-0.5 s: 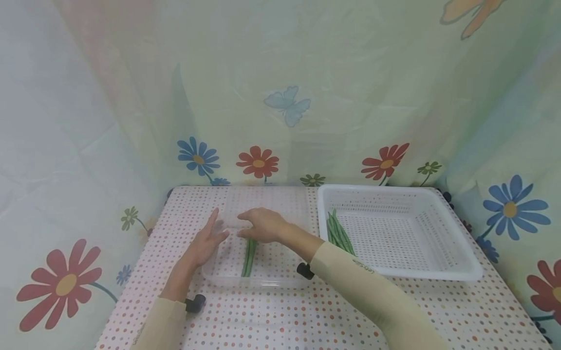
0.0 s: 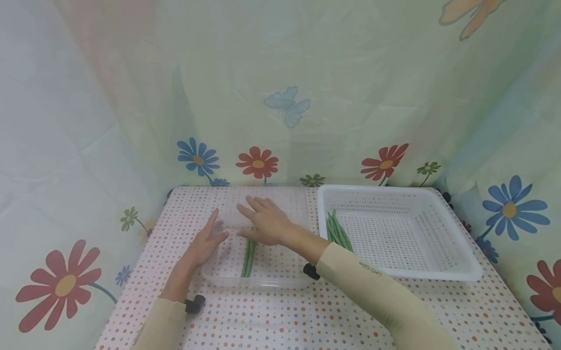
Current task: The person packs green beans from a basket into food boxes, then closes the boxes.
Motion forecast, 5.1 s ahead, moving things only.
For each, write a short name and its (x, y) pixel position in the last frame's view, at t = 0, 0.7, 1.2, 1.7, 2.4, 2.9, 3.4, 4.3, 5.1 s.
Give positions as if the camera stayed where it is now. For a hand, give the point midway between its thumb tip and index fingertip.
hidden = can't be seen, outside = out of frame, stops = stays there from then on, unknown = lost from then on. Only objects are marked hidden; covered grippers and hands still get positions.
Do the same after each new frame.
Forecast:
right hand: (250, 219) (264, 207) (281, 196) (315, 189) (342, 201) (346, 232) (347, 238) (346, 239) (350, 237)

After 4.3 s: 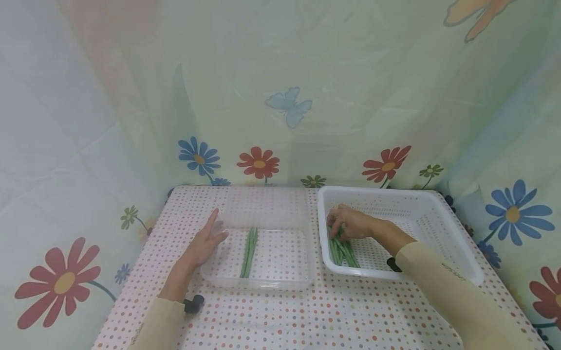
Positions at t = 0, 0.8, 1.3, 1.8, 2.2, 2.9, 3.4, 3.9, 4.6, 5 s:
curved green bean: hidden (346, 244) (346, 244) (346, 242) (342, 239) (335, 233) (313, 228) (283, 236) (258, 247) (255, 250)
right hand: (347, 241) (351, 239) (355, 239) (356, 234) (350, 230) (345, 219) (325, 218) (297, 227) (271, 237) (267, 240)

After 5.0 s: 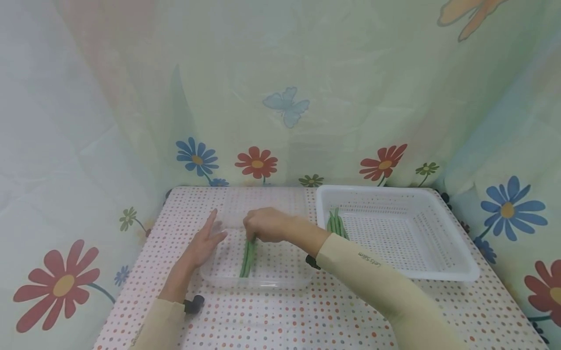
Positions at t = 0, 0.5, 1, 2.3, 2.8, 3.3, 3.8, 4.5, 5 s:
right hand: (265, 240) (264, 248) (265, 255) (247, 240) (253, 224) (268, 212) (287, 208) unknown

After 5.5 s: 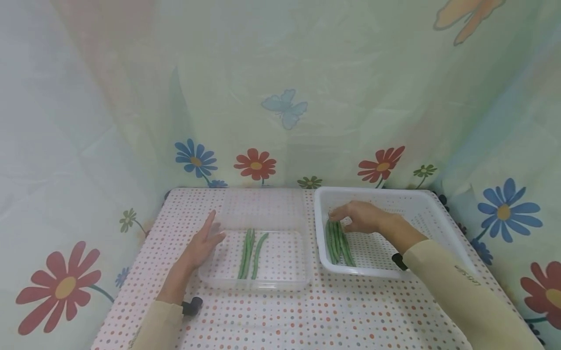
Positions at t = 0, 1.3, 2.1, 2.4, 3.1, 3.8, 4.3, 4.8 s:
green bean: hidden (342, 243) (341, 242) (341, 241) (339, 235) (330, 228) (314, 225) (295, 233)
right hand: (348, 227) (354, 238) (355, 239) (355, 234) (349, 224) (340, 212) (324, 214) (305, 221)

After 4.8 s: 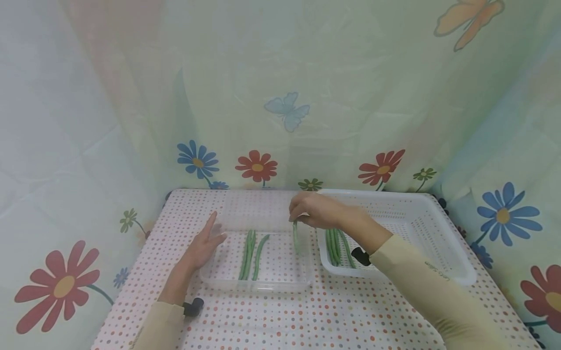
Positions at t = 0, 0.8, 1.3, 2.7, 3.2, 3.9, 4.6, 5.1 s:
green bean: (295, 234) (271, 248) (260, 252) (253, 257) stops
right hand: (305, 223) (282, 234) (268, 240) (265, 249) (267, 254) (264, 249) (256, 228) (254, 219)

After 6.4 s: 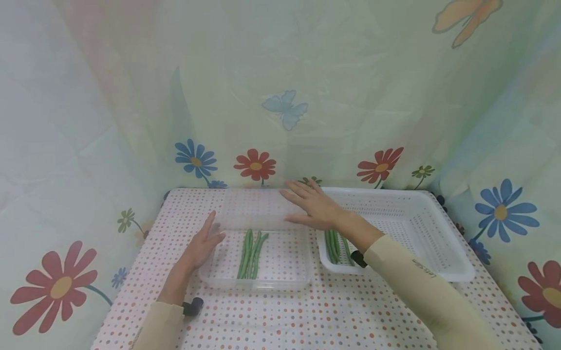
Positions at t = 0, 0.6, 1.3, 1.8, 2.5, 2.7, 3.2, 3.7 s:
green bean: (346, 246) (346, 246) (346, 246) (346, 246) (346, 246) (345, 244) (349, 245) (361, 242)
right hand: (296, 205) (319, 197) (337, 211) (345, 220) (345, 226) (344, 226) (347, 228) (351, 228)

